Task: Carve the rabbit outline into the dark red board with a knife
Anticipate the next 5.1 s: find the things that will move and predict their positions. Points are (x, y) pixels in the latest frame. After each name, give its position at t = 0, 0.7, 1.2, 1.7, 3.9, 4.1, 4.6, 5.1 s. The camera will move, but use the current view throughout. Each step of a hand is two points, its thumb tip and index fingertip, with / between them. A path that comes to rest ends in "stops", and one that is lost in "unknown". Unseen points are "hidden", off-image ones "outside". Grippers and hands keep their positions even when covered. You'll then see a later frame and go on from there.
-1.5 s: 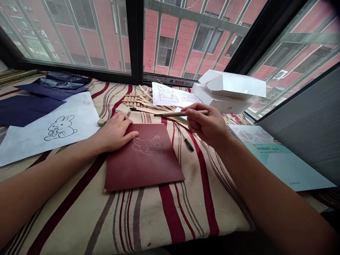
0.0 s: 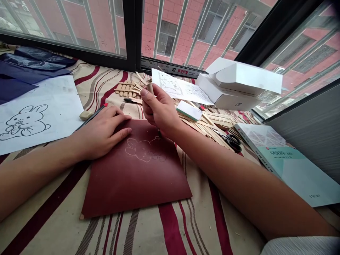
wooden-handled carving knife: (154, 103) (145, 102) (148, 99) (154, 97) (131, 106) (134, 101) (141, 98) (165, 110)
right hand: (138, 88)/(146, 96) (124, 92)/(140, 102) (135, 91)/(145, 103) (140, 86)/(149, 100) (111, 107)/(127, 113) (123, 100)/(135, 108) (123, 100)/(139, 106) (154, 65)/(158, 98)

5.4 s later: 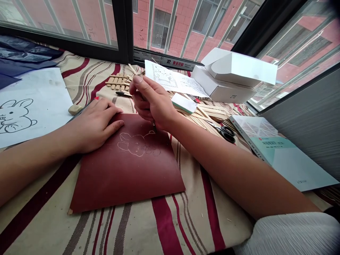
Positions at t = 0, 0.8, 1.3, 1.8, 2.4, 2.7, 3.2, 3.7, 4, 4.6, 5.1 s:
wooden-handled carving knife: (146, 103) (140, 84) (137, 83) (142, 105) (145, 101) (145, 101) (126, 85) (145, 81) (130, 83) (135, 84) (116, 97)
right hand: (127, 57)/(136, 92) (125, 68)/(138, 95) (119, 64)/(137, 97) (127, 73)/(140, 99) (127, 59)/(143, 93) (125, 58)/(142, 93) (113, 81)/(136, 104) (122, 76)/(140, 97) (114, 72)/(138, 104) (112, 71)/(137, 98) (100, 95)/(121, 108)

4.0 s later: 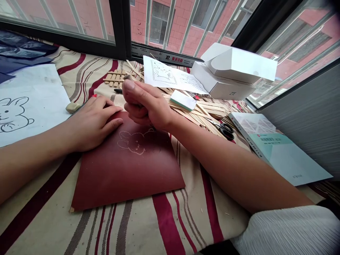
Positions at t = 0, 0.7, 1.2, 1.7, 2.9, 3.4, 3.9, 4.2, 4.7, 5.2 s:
wooden-handled carving knife: (129, 80) (134, 82) (115, 95) (120, 91) (131, 83) (113, 101) (120, 90) (128, 84) (124, 85) (135, 80)
right hand: (112, 69)/(138, 102) (110, 68)/(136, 96) (99, 93)/(120, 106) (95, 91)/(123, 107) (106, 70)/(133, 102) (88, 103)/(120, 121) (94, 87)/(127, 112) (108, 75)/(128, 102) (108, 87)/(124, 104) (115, 66)/(137, 99)

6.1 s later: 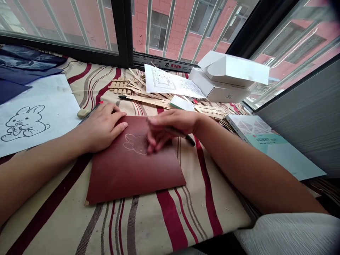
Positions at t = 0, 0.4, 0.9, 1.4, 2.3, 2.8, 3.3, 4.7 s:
wooden-handled carving knife: (173, 131) (175, 117) (192, 104) (190, 100) (148, 170) (146, 171) (156, 128) (135, 152)
white and green sanding block: (182, 104) (182, 104) (181, 104) (179, 103) (136, 159) (131, 157) (148, 122) (126, 136)
left hand: (126, 122)/(125, 117) (125, 122)/(125, 116) (123, 119)/(125, 116) (113, 117)/(118, 111) (112, 120)/(121, 115) (111, 121)/(121, 114) (105, 122)/(119, 109) (101, 119)/(120, 109)
right hand: (141, 117)/(156, 131) (161, 101)/(164, 113) (179, 85)/(180, 98) (185, 112)/(185, 102) (140, 172)/(128, 161) (142, 160)/(128, 151) (149, 135)/(145, 127) (125, 153)/(119, 137)

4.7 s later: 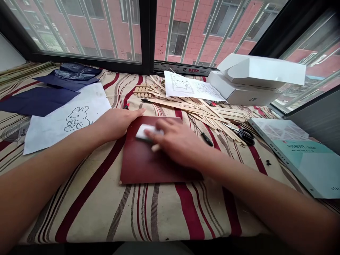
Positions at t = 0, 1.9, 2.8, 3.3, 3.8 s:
wooden-handled carving knife: (156, 147) (155, 147) (172, 147) (177, 139) (170, 156)
white and green sanding block: (148, 133) (145, 134) (161, 134) (166, 130) (156, 142)
left hand: (129, 118)/(143, 110) (127, 117)/(143, 111) (128, 121)/(142, 113) (142, 136)/(144, 116) (137, 119)/(145, 115)
right hand: (148, 147)/(143, 134) (154, 140)/(146, 133) (168, 140)/(157, 133) (173, 136)/(160, 127) (164, 148)/(148, 141)

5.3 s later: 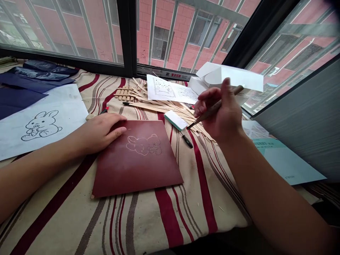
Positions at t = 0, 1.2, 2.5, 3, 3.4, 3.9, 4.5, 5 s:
wooden-handled carving knife: (214, 108) (171, 117) (155, 111) (155, 108) (154, 112) (154, 116) (150, 124) (151, 128)
right hand: (219, 74)/(202, 99) (164, 88)/(177, 107) (135, 104)/(155, 116) (139, 80)/(148, 100) (147, 79)/(150, 104) (146, 72)/(151, 103) (126, 80)/(142, 111) (124, 85)/(141, 112)

